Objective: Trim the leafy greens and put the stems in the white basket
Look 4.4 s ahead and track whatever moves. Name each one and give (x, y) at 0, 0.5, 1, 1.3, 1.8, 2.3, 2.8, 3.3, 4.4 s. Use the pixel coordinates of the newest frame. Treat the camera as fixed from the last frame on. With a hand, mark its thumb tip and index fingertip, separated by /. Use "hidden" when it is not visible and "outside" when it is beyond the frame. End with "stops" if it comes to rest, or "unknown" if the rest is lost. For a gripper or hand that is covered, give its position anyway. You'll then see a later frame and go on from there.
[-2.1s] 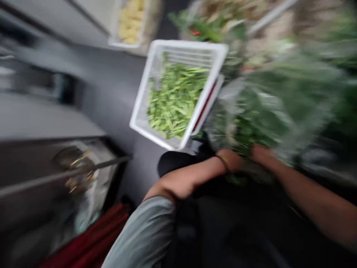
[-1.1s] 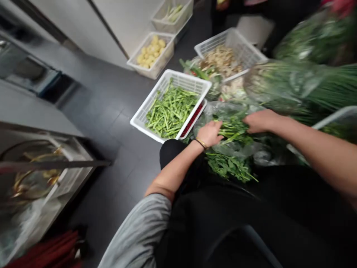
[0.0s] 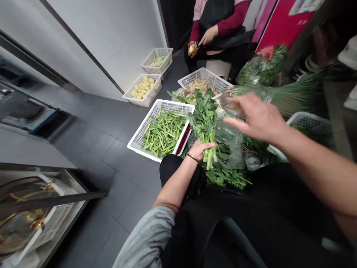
bunch of leafy green stalks: (205, 130) (195, 158) (202, 159) (204, 160) (203, 157) (206, 160) (205, 162) (199, 161) (150, 130)
thick green stalk with floret: hidden (228, 148) (218, 147) (222, 147) (222, 147) (224, 150) (224, 154) (213, 150) (168, 136)
left hand: (217, 145)/(215, 142) (208, 164)/(206, 157) (216, 167)/(210, 162) (219, 171)/(213, 164) (218, 168)/(211, 162) (221, 172)/(215, 165) (214, 179)/(215, 172) (212, 171)/(212, 168) (171, 137)/(169, 135)
right hand: (218, 124)/(216, 112) (223, 156)/(223, 148) (222, 145)/(220, 147) (230, 145)/(226, 139) (230, 160)/(228, 154) (232, 168)/(230, 160) (240, 170)/(225, 155) (225, 174)/(227, 173) (231, 177)/(231, 175)

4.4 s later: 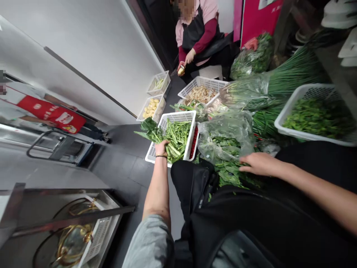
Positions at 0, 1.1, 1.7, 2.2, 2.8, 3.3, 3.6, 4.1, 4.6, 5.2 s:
bunch of leafy green stalks: (156, 136) (201, 147) (194, 148) (202, 152) (201, 150) (207, 154) (204, 152) (203, 153) (149, 128) (205, 146)
thick green stalk with floret: hidden (216, 153) (211, 153) (216, 158) (220, 154) (220, 160) (219, 160) (217, 161) hidden hidden
left hand: (174, 138)/(173, 137) (219, 157)/(212, 152) (212, 155)/(210, 153) (213, 161)/(218, 163) (222, 161)/(218, 157) (217, 162)/(222, 163) (219, 158)/(220, 157) (220, 160)/(222, 160) (166, 129)/(164, 130) (217, 162)/(216, 162)
right hand: (240, 166)/(241, 164) (218, 143)/(222, 148) (219, 149)/(229, 153) (215, 141)/(221, 146) (231, 156)/(240, 155) (227, 147)/(226, 148) (222, 151)/(227, 156) (220, 143)/(224, 146) (285, 112)/(312, 107) (225, 164)/(235, 163)

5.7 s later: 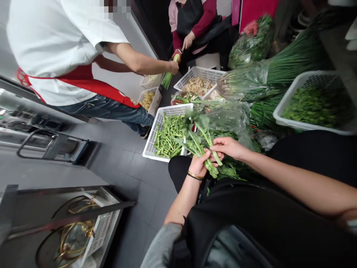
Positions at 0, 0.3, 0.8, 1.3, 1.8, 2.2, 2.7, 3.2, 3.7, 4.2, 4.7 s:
bunch of leafy green stalks: (196, 147) (192, 140) (187, 147) (190, 150) (185, 148) (177, 145) (165, 135) (211, 143) (191, 138) (193, 139) (196, 141)
thick green stalk with floret: (210, 140) (214, 144) (211, 144) (203, 144) (208, 149) (198, 144) hidden hidden hidden hidden hidden
left hand: (210, 152)/(208, 152) (211, 154)/(210, 151) (209, 152)/(207, 145) (203, 148)/(205, 148) (206, 154)/(208, 151) (199, 149)/(197, 147) (179, 132)/(179, 136) (218, 154)/(221, 153) (219, 148)/(213, 145) (214, 146)/(211, 144) (213, 147)/(213, 147)
right hand: (210, 150)/(215, 151) (211, 135)/(219, 144) (212, 138)/(217, 146) unknown

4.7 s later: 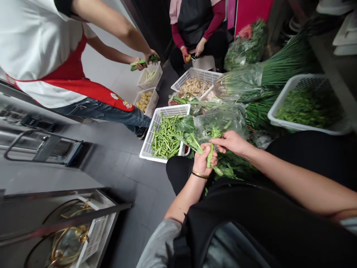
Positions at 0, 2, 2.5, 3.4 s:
bunch of leafy green stalks: (194, 141) (205, 144) (206, 150) (205, 153)

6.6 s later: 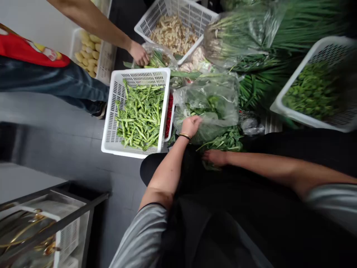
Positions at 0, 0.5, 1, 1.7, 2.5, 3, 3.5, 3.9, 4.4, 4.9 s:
clear plastic bag of leafy greens: (209, 108) (204, 107) (203, 101) (201, 105) (204, 104) (205, 116) (227, 119) stops
bunch of leafy green stalks: hidden hidden hidden hidden hidden (203, 124) (204, 117) (191, 109) (204, 124) (204, 158)
left hand: (202, 120)/(203, 123) (202, 146)/(199, 148) (200, 153)/(197, 153) (207, 151)/(205, 153) (209, 150)/(207, 155) (209, 155)/(205, 152) (205, 129)/(196, 99) (195, 116)/(192, 113) (210, 129)/(214, 124) (219, 166)/(216, 152)

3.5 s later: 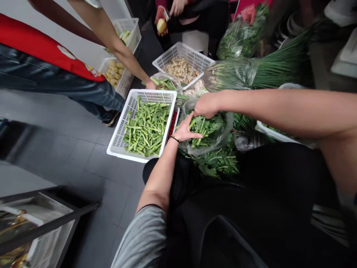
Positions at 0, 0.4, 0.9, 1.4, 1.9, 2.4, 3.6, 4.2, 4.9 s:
bunch of leafy green stalks: (202, 128) (192, 121) (201, 131) (199, 155) (197, 153) (201, 151) (203, 172) (200, 170) (128, 124)
long leafy green stalk: hidden hidden hidden (268, 139) (219, 135) (219, 132) (219, 154) (220, 157) hidden
left hand: (202, 137)/(196, 114) (195, 127)/(192, 125) (205, 134)/(208, 133) (211, 162)/(209, 153) (205, 164)/(207, 157) (203, 150)/(206, 148) (206, 170)/(210, 166) (204, 174)/(209, 168) (142, 130)/(139, 130)
right hand: (196, 107)/(200, 110) (195, 97)/(195, 99) (199, 126)/(202, 130) (252, 141)/(239, 141) (222, 132)/(222, 141) (236, 163)/(239, 158) (219, 153)/(226, 159) (226, 146)/(231, 154) (238, 165)/(237, 153)

